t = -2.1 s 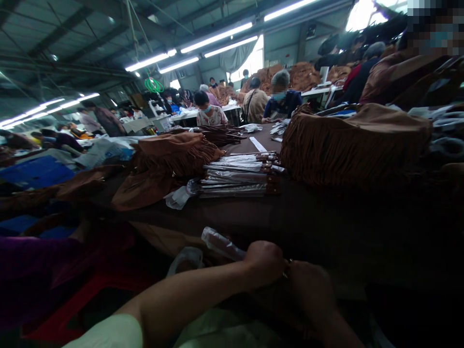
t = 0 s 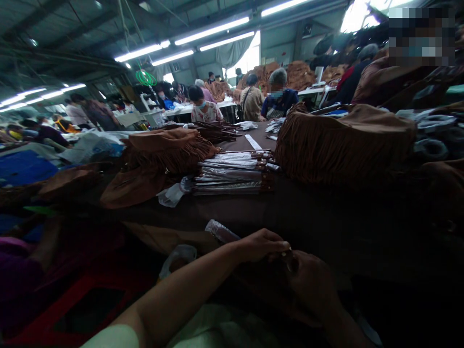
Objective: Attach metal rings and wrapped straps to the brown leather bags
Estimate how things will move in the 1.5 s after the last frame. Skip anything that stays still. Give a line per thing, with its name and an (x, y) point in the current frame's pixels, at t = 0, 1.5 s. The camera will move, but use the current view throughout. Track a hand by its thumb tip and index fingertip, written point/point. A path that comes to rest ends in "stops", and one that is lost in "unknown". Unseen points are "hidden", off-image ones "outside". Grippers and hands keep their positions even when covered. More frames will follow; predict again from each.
left hand: (292, 244)/(288, 256) (283, 256)/(279, 262)
right hand: (290, 260)/(285, 265) (281, 255)/(279, 258)

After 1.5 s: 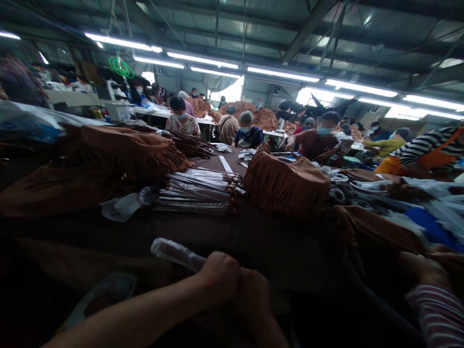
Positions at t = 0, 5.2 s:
left hand: (241, 279)/(236, 285) (200, 274)/(200, 256)

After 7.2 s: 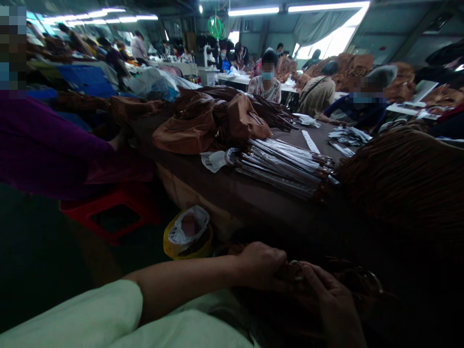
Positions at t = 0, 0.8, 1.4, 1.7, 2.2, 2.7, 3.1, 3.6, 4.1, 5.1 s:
brown leather bag: (283, 311) (285, 316) (284, 314) (284, 313) (279, 313) (282, 314) (280, 326) (275, 321) (274, 315) (273, 314)
gold metal ring: (294, 270) (295, 274) (294, 271) (293, 269) (292, 274) (292, 279) (288, 295) (289, 283) (287, 274) (286, 272)
left hand: (294, 295)/(280, 268) (288, 295)/(279, 270) (288, 293)/(277, 269) (288, 292)/(278, 271) (286, 297)/(276, 276) (281, 301)/(275, 274) (273, 306)/(270, 283) (277, 302)/(273, 277) (278, 294)/(273, 273) (279, 297)/(275, 282)
right hand: (301, 265)/(297, 263) (297, 262)/(294, 261) (299, 265)/(290, 266) (290, 278)/(291, 258) (289, 281)/(286, 263) (296, 271)/(293, 276) (289, 287)/(294, 307) (293, 283)/(287, 271) (290, 276)/(288, 289) (286, 278)/(282, 266)

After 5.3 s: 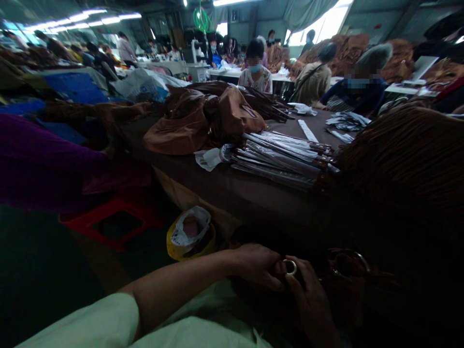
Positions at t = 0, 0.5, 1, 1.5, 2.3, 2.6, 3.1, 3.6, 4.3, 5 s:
brown leather bag: (279, 311) (280, 314) (281, 315) (280, 313) (278, 313) (278, 314) (277, 312) (271, 302) (264, 298) hidden
gold metal ring: (290, 267) (289, 278) (290, 279) (289, 273) (288, 270) (287, 268) (287, 267) (284, 263) (281, 265) hidden
left hand: (284, 293)/(276, 276) (280, 302)/(275, 278) (278, 302)/(274, 280) (281, 296)/(274, 278) (281, 295)/(275, 280) (281, 294)/(273, 279) (281, 292)/(273, 277) (280, 289)/(276, 272) (272, 293)/(268, 275) (245, 175)/(244, 171)
right hand: (290, 272)/(288, 260) (293, 270)/(293, 289) (295, 270)/(294, 292) (293, 270)/(291, 284) (287, 277)/(282, 262) (288, 275)/(280, 263) (289, 273)/(286, 263) (284, 269)/(283, 254) (279, 272)/(274, 254) unknown

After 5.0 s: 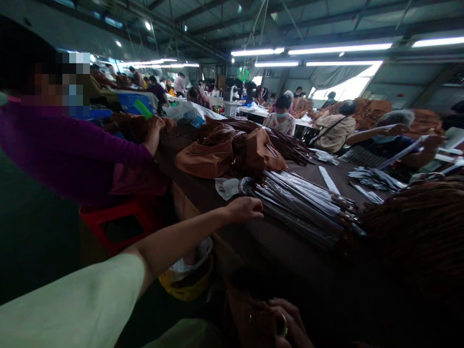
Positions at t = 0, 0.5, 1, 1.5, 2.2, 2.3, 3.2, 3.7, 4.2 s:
brown leather bag: hidden hidden (250, 310) (250, 310) (250, 310) (250, 310) (264, 341) outside outside
plastic-wrapped brown strap: hidden hidden (300, 218) (297, 216) (304, 230) (305, 231) (311, 238) (322, 248) (320, 271)
left hand: (263, 215)/(261, 210) (263, 178)/(260, 176) (260, 196)/(263, 195) (264, 197)/(261, 197) (282, 207)/(276, 219) (280, 206)/(276, 219) (282, 303)/(276, 271) (290, 342)/(282, 301) (291, 344)/(284, 304)

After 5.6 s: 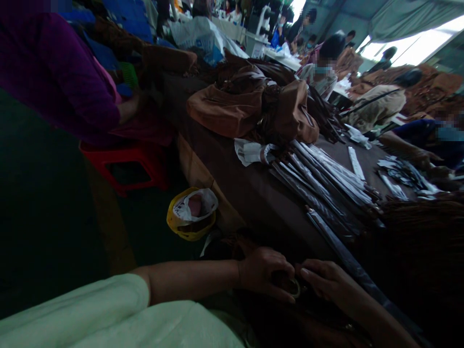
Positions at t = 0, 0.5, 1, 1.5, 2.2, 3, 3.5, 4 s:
brown leather bag: (279, 319) (280, 318) (278, 321) (280, 323) (278, 325) (283, 334) (283, 338) (284, 325)
gold metal ring: (293, 287) (295, 284) (289, 290) (288, 291) (289, 289) (286, 303) (285, 305) (282, 287)
left hand: (295, 313)/(292, 282) (298, 305)/(292, 272) (290, 312)/(285, 284) (288, 313)/(285, 286) (289, 311)/(283, 283) (281, 326)/(283, 297) (280, 325)/(283, 295) (283, 301)/(283, 286)
right hand: (299, 269)/(307, 286) (298, 267)/(307, 283) (298, 270)/(307, 285) (293, 271)/(306, 290) (291, 268)/(305, 288) (289, 288)/(309, 300) (290, 293)/(310, 308) (290, 286)/(305, 305)

